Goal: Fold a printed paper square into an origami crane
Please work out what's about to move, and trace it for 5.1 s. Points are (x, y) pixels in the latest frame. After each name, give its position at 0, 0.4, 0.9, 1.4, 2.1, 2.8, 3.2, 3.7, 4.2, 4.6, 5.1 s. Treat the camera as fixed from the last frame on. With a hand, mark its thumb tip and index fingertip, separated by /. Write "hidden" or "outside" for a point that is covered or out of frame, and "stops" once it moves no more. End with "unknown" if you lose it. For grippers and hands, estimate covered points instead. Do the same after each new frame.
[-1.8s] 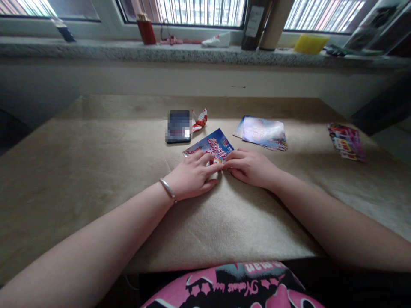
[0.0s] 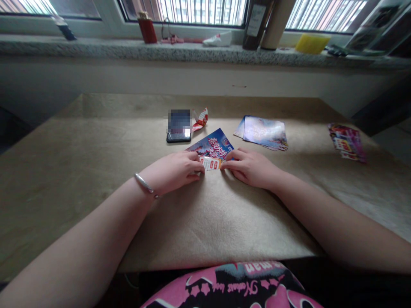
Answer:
folded colorful printed paper square: (215, 151) (215, 152) (216, 152) (216, 151) (217, 152) (218, 151) (226, 155) (227, 167) (221, 166) (217, 164) (219, 161)
left hand: (199, 175)/(203, 175) (196, 175)/(199, 178) (196, 175)/(198, 175) (197, 173)/(203, 175) (198, 173)/(197, 176) (203, 176)/(209, 167) (204, 177)/(212, 170) (200, 179)/(211, 180) (205, 172)/(206, 166) (213, 178)/(212, 158) (217, 188)/(215, 159)
right hand: (231, 169)/(221, 169) (232, 169)/(221, 169) (232, 169)/(221, 169) (233, 169)/(221, 170) (252, 162)/(246, 168) (255, 156)/(247, 161) (245, 155)/(236, 148) (241, 157)/(233, 155) (241, 161)/(235, 163) (235, 167)/(227, 162) (235, 166)/(229, 161)

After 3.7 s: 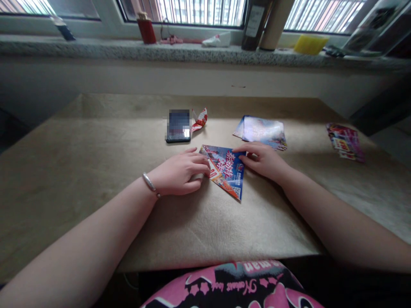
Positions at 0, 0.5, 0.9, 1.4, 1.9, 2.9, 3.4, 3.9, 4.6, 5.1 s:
folded colorful printed paper square: (227, 167) (221, 166) (217, 164) (218, 161) (222, 161) (227, 160) (228, 158) (231, 158) stops
left hand: (200, 179)/(211, 180) (205, 172)/(206, 166) (213, 178)/(211, 158) (217, 188)/(215, 159) (209, 185)/(215, 163) (206, 171)/(208, 170) (205, 170)/(206, 172) (206, 173)/(210, 171) (210, 175)/(217, 166) (210, 175)/(217, 166)
right hand: (241, 157)/(233, 155) (241, 161)/(235, 163) (235, 167)/(227, 162) (235, 166)/(228, 161) (237, 176)/(230, 169) (232, 185)/(227, 171) (233, 175)/(234, 177) (236, 162)/(237, 166) (236, 158)/(238, 162) (238, 157)/(242, 160)

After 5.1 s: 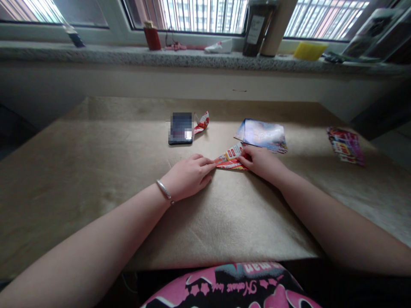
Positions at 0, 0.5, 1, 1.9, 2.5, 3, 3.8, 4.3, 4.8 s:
left hand: (211, 176)/(218, 167) (215, 184)/(223, 170) (215, 184)/(223, 171) (213, 181)/(219, 172) (212, 177)/(218, 173) (203, 175)/(213, 175) (210, 179)/(223, 170) (211, 176)/(217, 170) (207, 178)/(213, 178)
right hand: (239, 158)/(243, 161) (242, 158)/(245, 159) (227, 163)/(231, 164) (226, 163)/(231, 164) (227, 163)/(232, 165) (227, 164)/(232, 165) (227, 164)/(232, 165) (227, 166)/(230, 167) (223, 167)/(227, 168)

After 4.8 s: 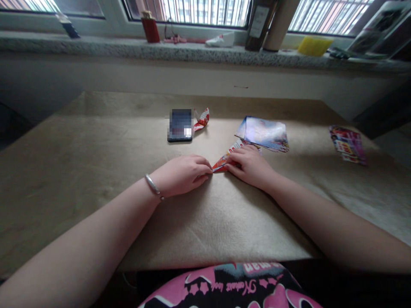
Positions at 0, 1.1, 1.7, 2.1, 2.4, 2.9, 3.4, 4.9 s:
right hand: (224, 166)/(228, 166) (223, 165)/(229, 164) (223, 165)/(229, 165) (224, 166)/(229, 165) (223, 166)/(229, 164) (224, 166)/(223, 165) (224, 172)/(216, 172) (231, 171)/(224, 173)

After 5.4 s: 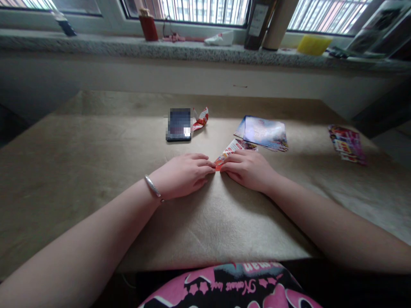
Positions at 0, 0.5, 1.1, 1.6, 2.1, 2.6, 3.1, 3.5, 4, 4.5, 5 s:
left hand: (207, 179)/(217, 174) (207, 179)/(213, 174) (205, 176)/(212, 174) (204, 172)/(205, 173) (206, 174)/(215, 171) (207, 174)/(216, 172) (206, 174)/(216, 171) (206, 173)/(216, 171) (205, 173)/(217, 171) (209, 175)/(219, 172) (210, 177)/(220, 165)
right hand: (227, 170)/(220, 171) (226, 171)/(222, 172) (239, 168)/(234, 172) (231, 169)/(227, 172) (228, 170)/(220, 171) (237, 169)/(231, 172) (246, 168)/(238, 172) (255, 167)/(248, 171) (259, 166)/(250, 170) (238, 166)/(234, 162) (242, 166)/(238, 161)

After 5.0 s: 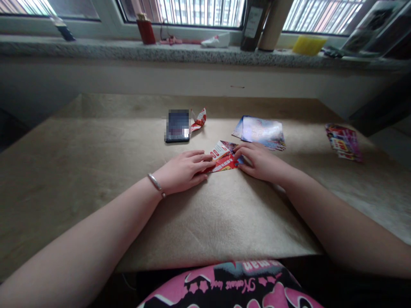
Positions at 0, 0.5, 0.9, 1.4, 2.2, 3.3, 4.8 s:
folded colorful printed paper square: (223, 157) (223, 158) (219, 164) (221, 167) (225, 164) (225, 166) (221, 168)
left hand: (207, 177)/(217, 165) (207, 173)/(215, 164) (208, 178)/(218, 172) (210, 184)/(222, 175) (213, 182)/(224, 170) (214, 169)/(215, 146) (203, 175)/(209, 173)
right hand: (239, 165)/(235, 161) (239, 164)/(232, 161) (230, 163)/(224, 153) (228, 159)/(225, 151) (233, 154)/(236, 152) (231, 176)/(223, 155) (239, 166)/(231, 166)

